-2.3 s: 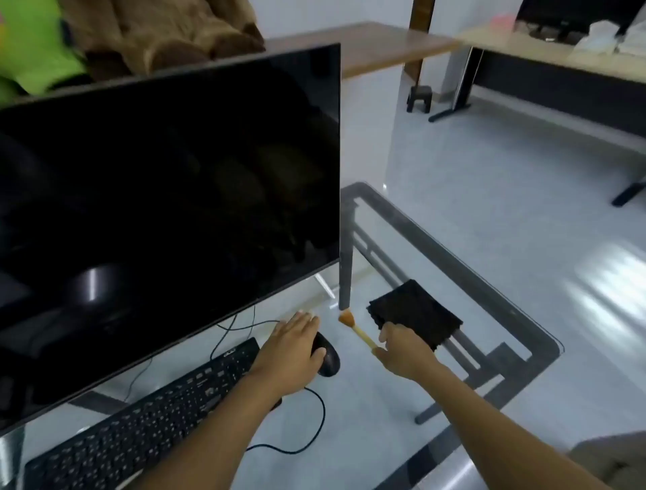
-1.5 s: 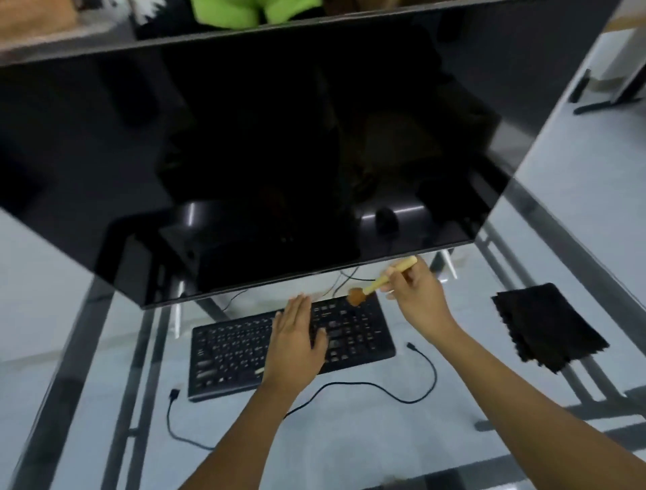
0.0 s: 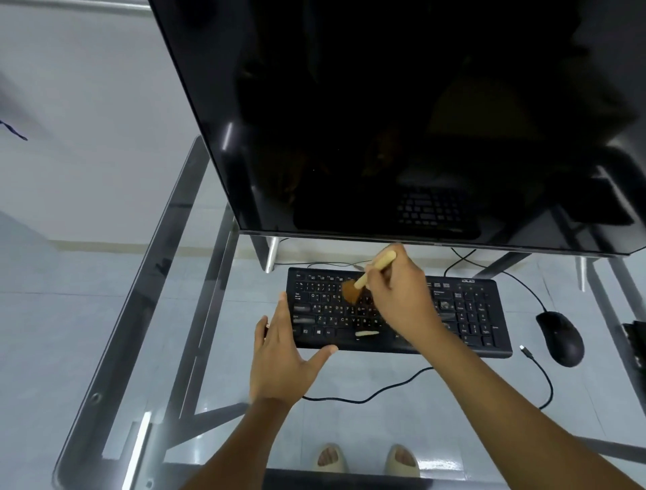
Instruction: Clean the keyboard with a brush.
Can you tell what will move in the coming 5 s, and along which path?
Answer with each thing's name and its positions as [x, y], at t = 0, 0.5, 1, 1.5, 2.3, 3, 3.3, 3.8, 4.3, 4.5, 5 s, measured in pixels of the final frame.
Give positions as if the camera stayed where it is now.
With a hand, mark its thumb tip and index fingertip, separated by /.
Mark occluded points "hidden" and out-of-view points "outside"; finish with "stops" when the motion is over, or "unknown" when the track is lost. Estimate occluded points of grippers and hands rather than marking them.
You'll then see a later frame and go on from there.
small wooden-handled brush: [367, 276] [339, 253] [344, 254] [374, 270] [368, 278] [320, 279] [336, 265] [373, 284] [393, 294] [411, 291] [457, 285]
left hand: [335, 341]/[281, 291] [334, 339]/[281, 291] [334, 338]/[282, 289] [333, 339]/[282, 291] [330, 338]/[284, 294] [331, 338]/[285, 293] [331, 340]/[285, 294] [331, 340]/[284, 295] [326, 339]/[289, 294] [343, 332]/[302, 286] [409, 346]/[366, 292]
right hand: [366, 267]/[372, 270] [339, 250]/[342, 250] [341, 255]/[343, 256] [374, 268]/[376, 268] [366, 267]/[372, 270] [329, 265]/[329, 267] [340, 257]/[341, 258] [375, 270]/[378, 275] [399, 279]/[399, 283] [416, 278]/[417, 281] [461, 280]/[459, 282]

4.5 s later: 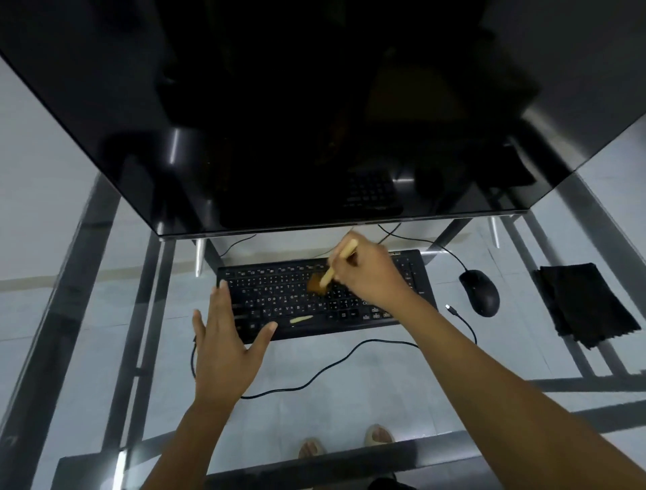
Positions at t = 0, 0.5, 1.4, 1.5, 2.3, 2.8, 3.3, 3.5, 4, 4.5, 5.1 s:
small wooden-handled brush: [332, 270] [374, 257] [432, 277] [451, 264] [439, 281] [427, 268] [405, 252] [389, 252] [345, 287] [319, 276] [299, 261]
left hand: [273, 321]/[225, 282] [341, 323]/[296, 279] [384, 315]/[349, 268] [380, 309]/[349, 267] [370, 307]/[348, 271] [371, 305]/[349, 270] [366, 308]/[339, 270] [352, 312]/[325, 274] [309, 316]/[276, 282] [275, 331]/[213, 298] [268, 335]/[207, 300]
right hand: [336, 256]/[336, 259] [377, 252]/[374, 254] [445, 263]/[442, 267] [458, 254]/[455, 261] [446, 267]/[445, 271] [436, 257]/[434, 259] [414, 246]/[412, 247] [391, 249]/[390, 249] [348, 272]/[346, 277] [326, 265]/[322, 268] [307, 258]/[296, 257]

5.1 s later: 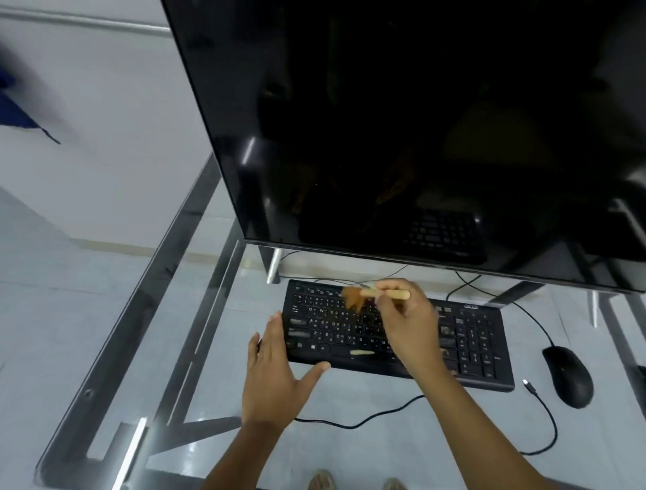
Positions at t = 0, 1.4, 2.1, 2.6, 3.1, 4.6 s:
small wooden-handled brush: [374, 294] [349, 282] [379, 320] [368, 334] [370, 298] [375, 310]
right hand: [383, 292]/[373, 289] [354, 283]/[346, 282] [389, 316]/[382, 316] [376, 320]/[370, 323] [378, 291]/[372, 294] [383, 305]/[376, 307]

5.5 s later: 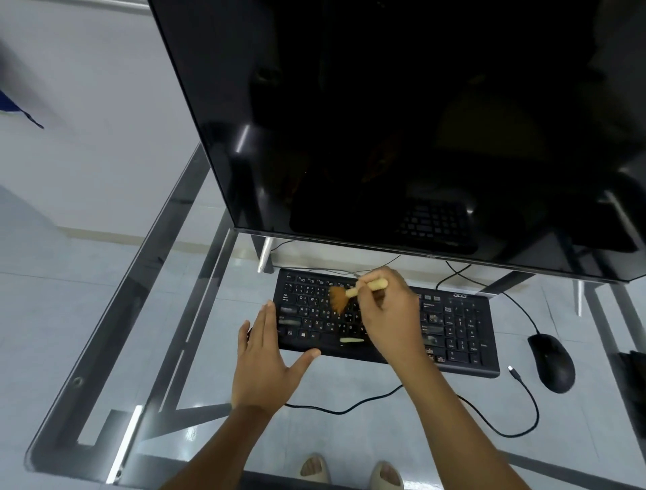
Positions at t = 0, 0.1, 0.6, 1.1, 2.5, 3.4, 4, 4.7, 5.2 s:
small wooden-handled brush: [357, 292] [339, 299] [338, 263] [344, 260] [413, 286] [436, 303] [471, 301] [536, 323] [519, 340]
left hand: [318, 348]/[272, 302] [317, 348]/[271, 302] [318, 346]/[271, 302] [318, 347]/[271, 301] [378, 346]/[342, 285] [382, 356]/[348, 306] [420, 350]/[383, 291] [449, 367]/[425, 296] [447, 367]/[425, 298]
right hand: [362, 284]/[356, 286] [346, 291]/[341, 293] [341, 257]/[338, 259] [344, 264]/[336, 261] [414, 285]/[410, 287] [444, 293]/[441, 295] [489, 289]/[484, 291] [545, 316]/[543, 320] [533, 322]/[534, 329]

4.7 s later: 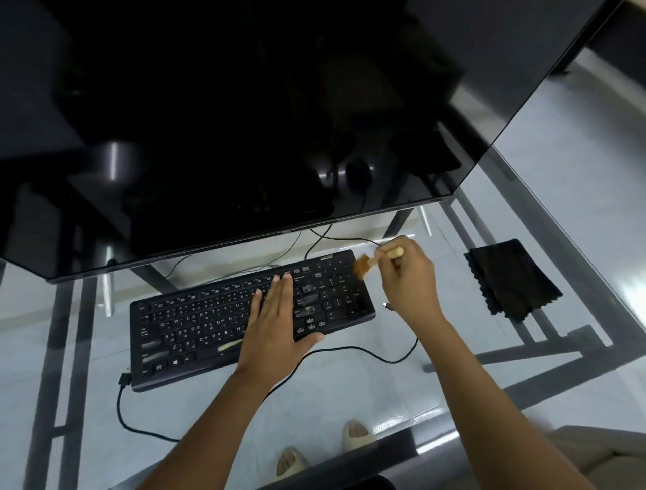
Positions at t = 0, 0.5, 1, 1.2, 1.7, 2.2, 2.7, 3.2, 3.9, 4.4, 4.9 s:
small wooden-handled brush: [378, 260] [370, 280] [357, 267] [345, 261] [358, 271] [376, 261] [362, 251] [275, 288] [266, 258] [228, 289] [187, 319]
left hand: [326, 329]/[286, 272] [324, 329]/[287, 274] [325, 328]/[287, 274] [323, 329]/[286, 274] [321, 331]/[285, 274] [321, 331]/[286, 274] [265, 329]/[227, 289] [227, 372]/[192, 333] [215, 374]/[171, 340] [179, 376]/[116, 345] [176, 374]/[120, 346]
right hand: [382, 251]/[381, 255] [375, 260]/[379, 266] [365, 250]/[365, 254] [357, 247]/[356, 250] [370, 257]/[365, 261] [383, 252]/[380, 256] [369, 244]/[369, 245] [281, 270]/[281, 273] [265, 252]/[264, 257] [224, 271]/[229, 275] [183, 296]/[187, 300]

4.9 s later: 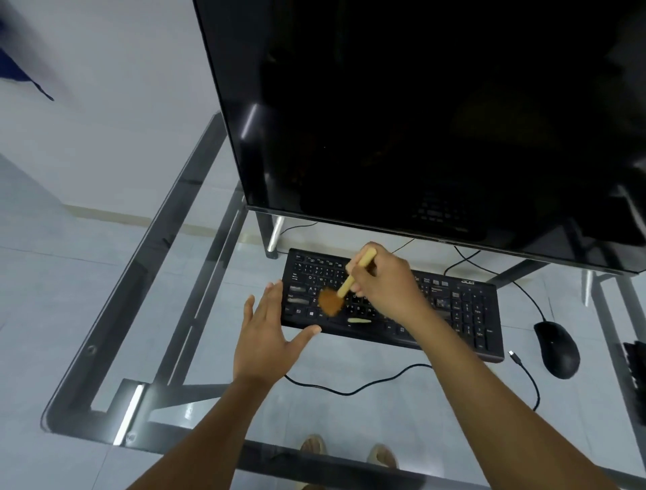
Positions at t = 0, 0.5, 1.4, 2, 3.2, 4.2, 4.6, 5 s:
small wooden-handled brush: [348, 282] [322, 256] [315, 245] [353, 276] [333, 257] [394, 245] [382, 269] [395, 276]
left hand: [318, 323]/[281, 280] [319, 322]/[282, 277] [320, 323]/[268, 271] [320, 322]/[280, 275] [320, 324]/[283, 276] [321, 323]/[283, 275] [320, 324]/[282, 276] [326, 328]/[289, 273]
right hand: [353, 261]/[354, 267] [331, 240]/[330, 241] [315, 240]/[315, 244] [361, 267]/[356, 269] [339, 240]/[339, 245] [394, 245]/[391, 245] [391, 253]/[391, 257] [401, 266]/[401, 270]

